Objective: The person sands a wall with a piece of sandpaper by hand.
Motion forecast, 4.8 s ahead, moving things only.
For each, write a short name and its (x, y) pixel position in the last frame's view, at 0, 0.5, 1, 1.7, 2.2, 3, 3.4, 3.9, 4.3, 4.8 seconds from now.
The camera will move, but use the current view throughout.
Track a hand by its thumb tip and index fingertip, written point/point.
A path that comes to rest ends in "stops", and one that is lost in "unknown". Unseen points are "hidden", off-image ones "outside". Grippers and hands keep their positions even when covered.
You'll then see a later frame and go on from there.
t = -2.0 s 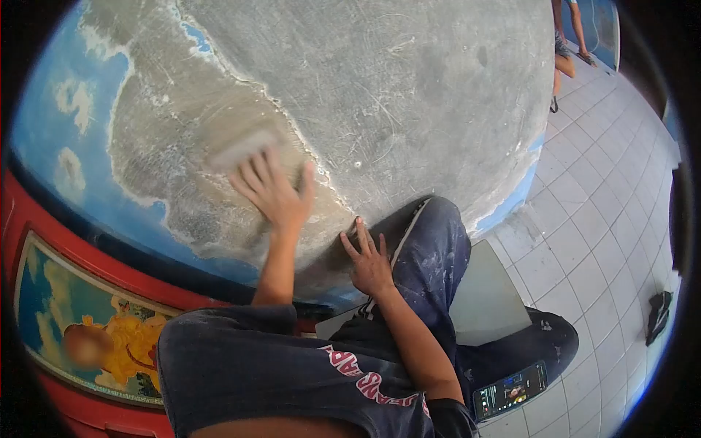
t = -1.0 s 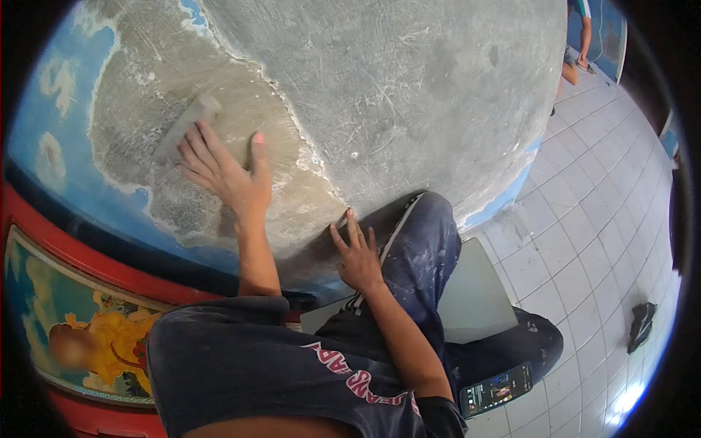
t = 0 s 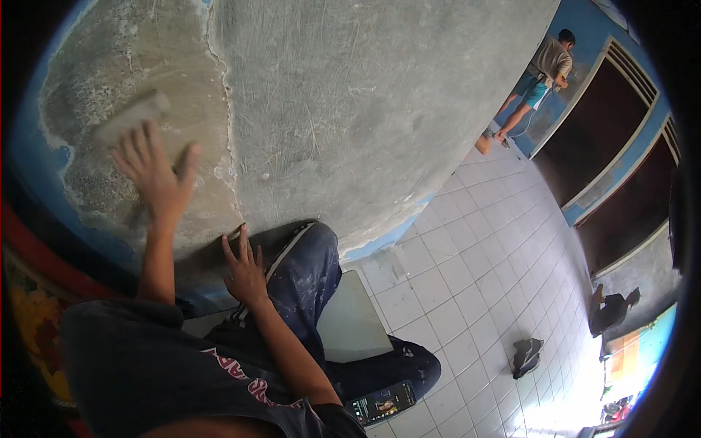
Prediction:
gray piece of sandpaper: (134, 117) (141, 111) (161, 119) (172, 140) (169, 124) (182, 141) (134, 113) (155, 109) (164, 126) (157, 116)
left hand: (196, 147)/(153, 121) (201, 141)/(160, 113) (224, 160)/(185, 123) (229, 186)/(197, 140) (225, 166)/(183, 126) (241, 180)/(201, 141) (207, 145)/(150, 113) (217, 155)/(173, 115) (223, 166)/(182, 124) (217, 156)/(173, 114)

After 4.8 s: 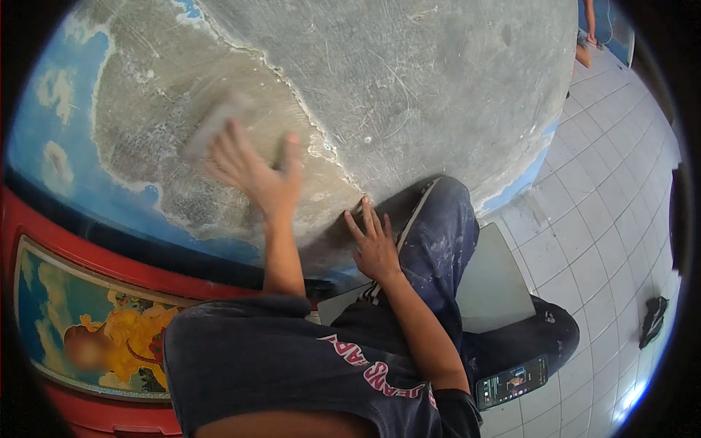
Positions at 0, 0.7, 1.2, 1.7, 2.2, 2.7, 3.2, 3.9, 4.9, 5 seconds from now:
gray piece of sandpaper: (217, 126) (225, 122) (195, 127) (193, 123) (179, 122) (188, 130) (181, 136) (256, 131) (282, 132) (314, 138)
left hand: (298, 137)/(232, 117) (313, 132)/(242, 113) (279, 121)/(209, 113) (279, 115)/(208, 110) (267, 111)/(191, 108) (277, 124)/(209, 118) (270, 124)/(200, 123) (335, 147)/(272, 126) (356, 152)/(299, 128) (377, 173)/(325, 135)

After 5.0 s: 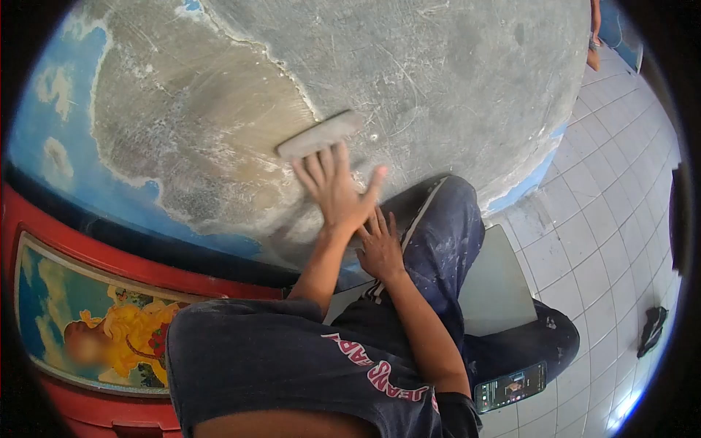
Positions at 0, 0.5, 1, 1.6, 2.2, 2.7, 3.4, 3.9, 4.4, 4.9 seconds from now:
gray piece of sandpaper: (319, 135) (281, 146) (276, 138) (204, 137) (195, 111) (121, 101) (240, 176) (177, 183) (282, 138) (340, 94)
left hand: (383, 172)/(330, 132) (345, 159)/(288, 136) (347, 157)/(286, 133) (300, 135)/(235, 125) (283, 113)/(213, 100) (195, 84)/(140, 80) (290, 184)/(254, 172) (226, 170)/(185, 174) (323, 146)/(292, 125) (381, 141)/(359, 92)

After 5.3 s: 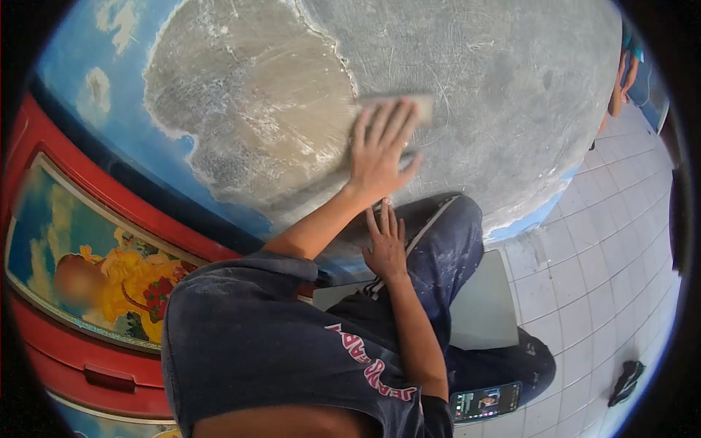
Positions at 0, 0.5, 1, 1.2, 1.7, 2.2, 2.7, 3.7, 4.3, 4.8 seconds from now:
gray piece of sandpaper: (394, 109) (434, 124) (354, 68) (347, 60) (303, 79) (305, 128) (257, 188) (209, 163) (243, 169) (236, 163)
left hand: (420, 156)/(414, 109) (436, 169)/(443, 122) (396, 109)/(366, 59) (395, 103)/(366, 54) (360, 111)/(315, 67) (349, 157)/(322, 121) (296, 192)/(260, 180) (255, 166)/(217, 157) (290, 173)/(252, 164) unknown

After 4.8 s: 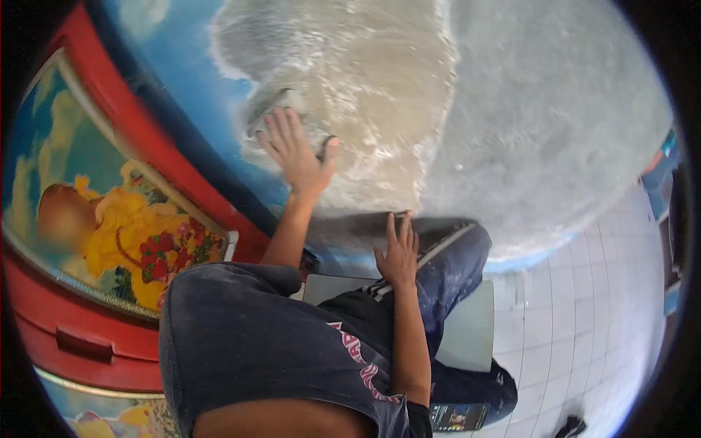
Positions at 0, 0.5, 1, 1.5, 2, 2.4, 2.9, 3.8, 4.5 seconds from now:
gray piece of sandpaper: (288, 127) (287, 118) (287, 108) (269, 91) (277, 106) (270, 97) (267, 95) (270, 96) (272, 98)
right hand: (379, 250)/(396, 215) (381, 249)/(395, 214) (380, 249)/(394, 215) (380, 248)/(395, 215) (381, 248)/(396, 214) (381, 249)/(395, 215) (379, 250)/(394, 214) (384, 248)/(400, 215) (482, 403)/(491, 434)

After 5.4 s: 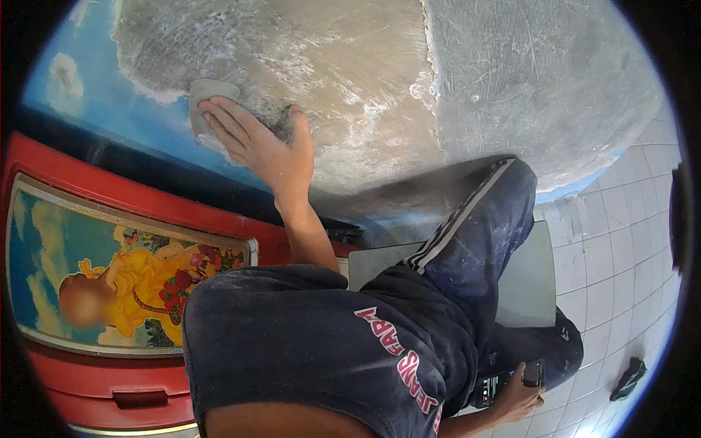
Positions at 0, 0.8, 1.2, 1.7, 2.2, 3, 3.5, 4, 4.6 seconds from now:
gray piece of sandpaper: (212, 103) (213, 103) (213, 102) (211, 102) (213, 91) (271, 99) (270, 93) (247, 80) (284, 106)
left hand: (297, 110)/(217, 98) (298, 109)/(217, 97) (298, 109)/(218, 97) (304, 98)/(213, 96) (298, 98)/(216, 91) (349, 112)/(269, 89) (347, 118)/(273, 90) (336, 107)/(256, 81) (363, 130)/(295, 102)
right hand: (525, 364)/(544, 389) (524, 373)/(518, 404) (524, 375)/(522, 405) (500, 314)/(516, 304) (385, 260)/(400, 246) (387, 261)/(407, 253) stops

